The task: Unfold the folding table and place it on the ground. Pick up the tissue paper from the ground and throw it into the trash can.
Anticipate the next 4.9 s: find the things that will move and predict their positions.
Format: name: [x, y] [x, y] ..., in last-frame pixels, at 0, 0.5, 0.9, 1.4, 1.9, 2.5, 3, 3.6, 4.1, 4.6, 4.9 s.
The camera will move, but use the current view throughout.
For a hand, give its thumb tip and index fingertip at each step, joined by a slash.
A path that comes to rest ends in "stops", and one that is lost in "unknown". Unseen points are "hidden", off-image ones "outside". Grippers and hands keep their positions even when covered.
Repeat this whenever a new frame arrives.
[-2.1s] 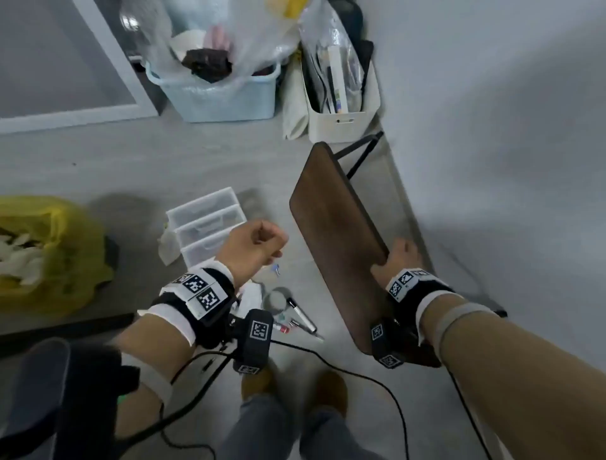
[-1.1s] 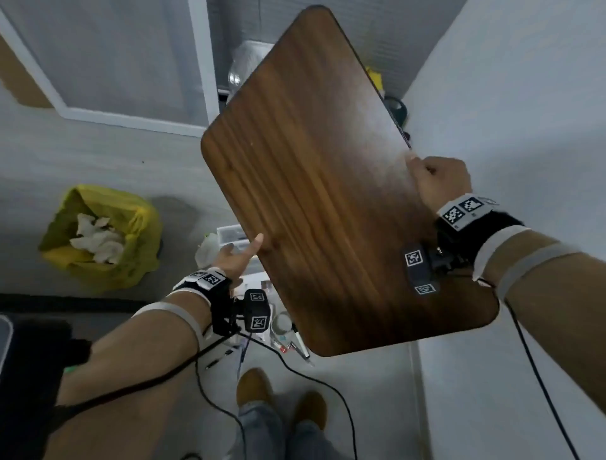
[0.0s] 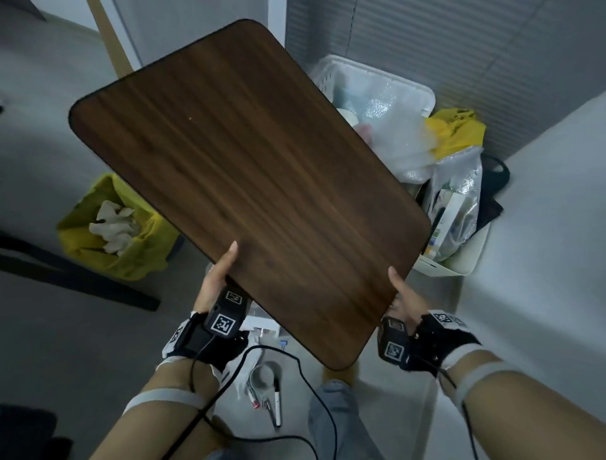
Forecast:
brown wooden folding table: [254, 190] [328, 205] [314, 219] [302, 210] [311, 207] [328, 204] stops
large white tissue: [248, 370] [248, 370] [248, 370] [248, 370] [248, 370] [248, 370] [239, 369] [209, 374] [185, 358] [163, 344] [161, 312]
crumpled white tissue: [244, 335] [244, 335] [244, 335] [244, 335] [244, 335] [244, 335] [244, 335] [236, 339] [213, 362] [192, 341] [194, 288]
small white tissue scrap: [159, 372] [159, 372] [159, 372] [159, 372] [159, 372] [159, 372] [159, 372] [159, 372] [167, 370] [148, 344] [142, 308]
left hand: [238, 244]/[261, 242] [281, 238]/[280, 241] [276, 252]/[275, 250] [282, 251]/[282, 252] [296, 246]/[299, 253] [221, 315]/[224, 314] [225, 391]/[223, 370] [199, 364]/[190, 369] [165, 371]/[152, 367] [150, 347]/[147, 348] [151, 307]/[149, 306]
right hand: [383, 264]/[383, 285] [435, 247]/[431, 260] unknown

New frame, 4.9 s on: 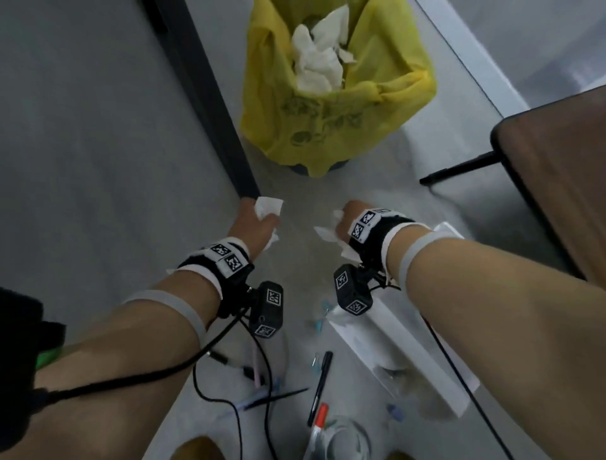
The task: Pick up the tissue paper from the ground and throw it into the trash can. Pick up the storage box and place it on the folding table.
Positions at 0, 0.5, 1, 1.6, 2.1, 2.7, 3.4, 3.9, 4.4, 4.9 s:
white plastic drawer storage box: [407, 332] [407, 332] [407, 332] [407, 332] [407, 332] [424, 314] [408, 322] [407, 331] [398, 280] [506, 140]
large white tissue: [270, 232] [263, 247] [290, 211] outside [331, 34] stops
crumpled white tissue: [333, 235] [341, 251] [330, 178] hidden hidden hidden hidden hidden hidden hidden
oval crumpled white tissue: [383, 229] [394, 222] [335, 213] hidden hidden hidden hidden hidden hidden hidden
small white tissue scrap: [269, 206] [267, 228] hidden hidden hidden hidden hidden hidden hidden hidden
small clear round clip container: [402, 381] [402, 381] [402, 381] [402, 381] [402, 381] [402, 381] [359, 302] [347, 308] [372, 236] outside
left hand: [284, 216]/[271, 212] [265, 247]/[261, 238] [293, 204]/[288, 202] outside [362, 193]/[359, 186] [406, 290]/[406, 276] [393, 347]/[375, 346] [352, 304]/[355, 321] [358, 231]/[364, 224] outside
right hand: [340, 233]/[340, 228] [350, 235]/[353, 242] [326, 184]/[326, 188] outside [428, 63]/[418, 72] [469, 330]/[491, 293] [427, 267]/[445, 261] [412, 255]/[426, 262] [518, 200]/[511, 224] outside

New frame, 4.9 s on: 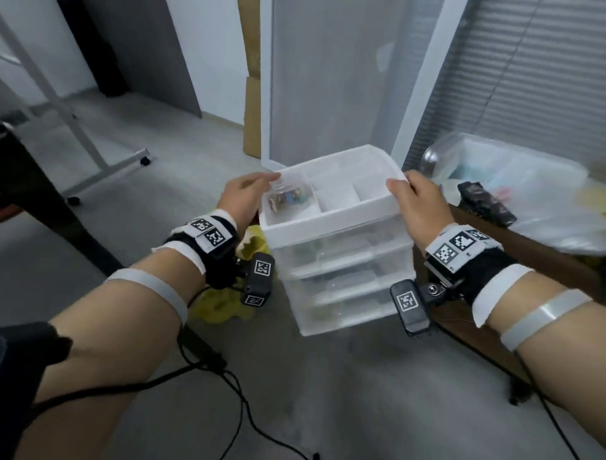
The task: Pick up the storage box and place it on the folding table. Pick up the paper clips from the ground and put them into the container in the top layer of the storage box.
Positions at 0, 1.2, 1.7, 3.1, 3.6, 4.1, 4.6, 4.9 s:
white plastic drawer storage box: [341, 242] [463, 234] [483, 222] [483, 222] [483, 222] hidden hidden hidden
small clear round clip container: [289, 198] [487, 177] [487, 177] hidden hidden hidden hidden hidden
blue binder clip: [331, 363] [331, 363] [331, 363] [373, 382] hidden hidden hidden hidden
teal binder clip: outside outside outside outside outside outside outside [311, 457]
left hand: [270, 184]/[281, 179] [464, 186]/[463, 188] [345, 251]/[345, 252] [296, 354]/[296, 348] [319, 400]/[328, 402] outside outside/[305, 459] outside/[303, 449]
right hand: [392, 179]/[395, 197] [541, 196]/[548, 176] [379, 281]/[372, 283] [373, 384]/[373, 377] [390, 418]/[385, 430] outside outside outside

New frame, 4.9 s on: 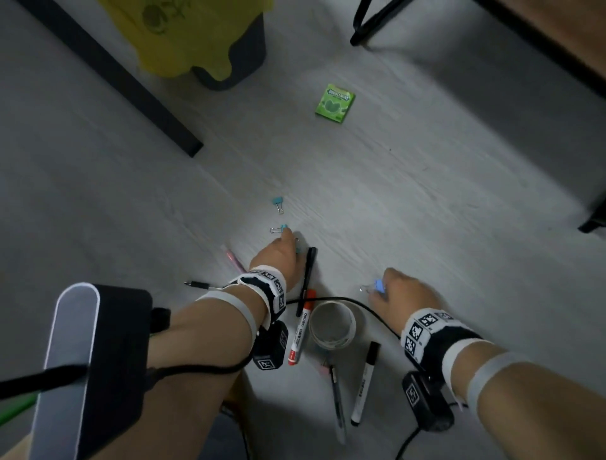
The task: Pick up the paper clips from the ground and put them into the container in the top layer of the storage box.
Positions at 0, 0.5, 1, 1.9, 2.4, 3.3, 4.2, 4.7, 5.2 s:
blue binder clip: [378, 286] [355, 261] [367, 254] hidden hidden hidden hidden hidden hidden
teal binder clip: [278, 202] [278, 202] [277, 201] [288, 209] [294, 214] [295, 214] [280, 217] hidden hidden
teal binder clip: [298, 248] hidden hidden hidden hidden [264, 228] [246, 224] hidden hidden
left hand: [299, 252]/[289, 240] [289, 233]/[281, 218] [275, 218]/[271, 211] [279, 199]/[270, 195] [297, 235]/[293, 208] [269, 236]/[265, 226] [251, 224]/[253, 221] [257, 296]/[253, 282] [264, 292]/[259, 284]
right hand: [373, 288]/[387, 288] [370, 276]/[358, 246] [363, 254]/[371, 259] [368, 268]/[364, 276] [367, 273]/[364, 282] [295, 231]/[298, 203] [288, 207]/[294, 209] [293, 233]/[286, 215] [309, 253]/[323, 254]

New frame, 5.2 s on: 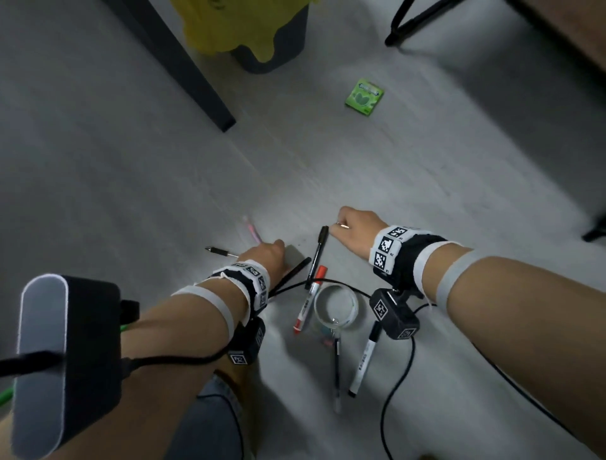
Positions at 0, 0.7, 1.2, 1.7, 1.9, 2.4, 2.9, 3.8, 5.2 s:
pink binder clip: [328, 341] hidden hidden hidden hidden [348, 265] outside hidden hidden
teal binder clip: [328, 331] [328, 331] hidden hidden hidden [361, 258] hidden hidden hidden
left hand: [280, 263]/[276, 256] [324, 305]/[317, 304] [341, 346]/[329, 323] [323, 326]/[315, 313] [322, 322]/[311, 311] [324, 238]/[327, 243] outside outside outside
right hand: [330, 226]/[342, 230] [349, 364]/[355, 378] [347, 327]/[351, 325] [353, 352]/[332, 330] [357, 359]/[334, 335] [348, 263]/[356, 269] outside unknown

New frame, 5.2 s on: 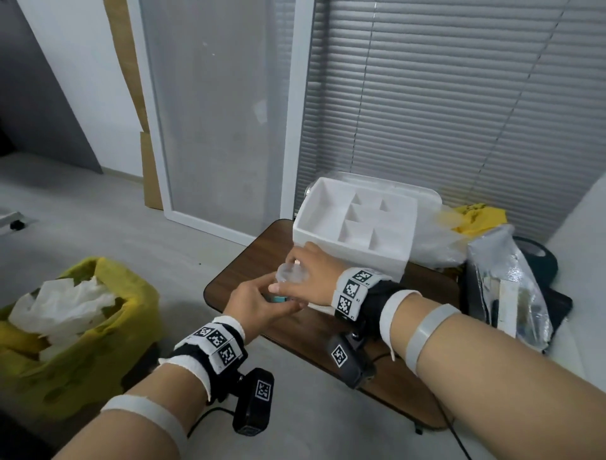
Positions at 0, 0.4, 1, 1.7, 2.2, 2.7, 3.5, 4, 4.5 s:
small clear round clip container: [291, 278] [290, 316] [308, 328] [294, 341] [291, 334] [282, 336] [282, 341] [272, 334] [260, 309]
clear round container lid: [292, 272] [290, 309] [308, 316] [339, 343] [339, 343] [333, 340] [291, 328] [275, 324] [264, 303]
left hand: [306, 305]/[297, 279] [299, 333]/[294, 310] [312, 335]/[311, 324] [282, 282]/[296, 305] [277, 284]/[301, 301] [280, 320]/[287, 318] [269, 317]/[290, 325] [276, 321]/[281, 319] [260, 297]/[271, 289]
right hand: [271, 289]/[289, 269] [303, 317]/[318, 288] [295, 349]/[312, 305] [276, 363]/[291, 315] [272, 353]/[291, 312] [323, 351]/[322, 317] [291, 301]/[288, 301] [273, 328]/[264, 307] [255, 326]/[275, 294]

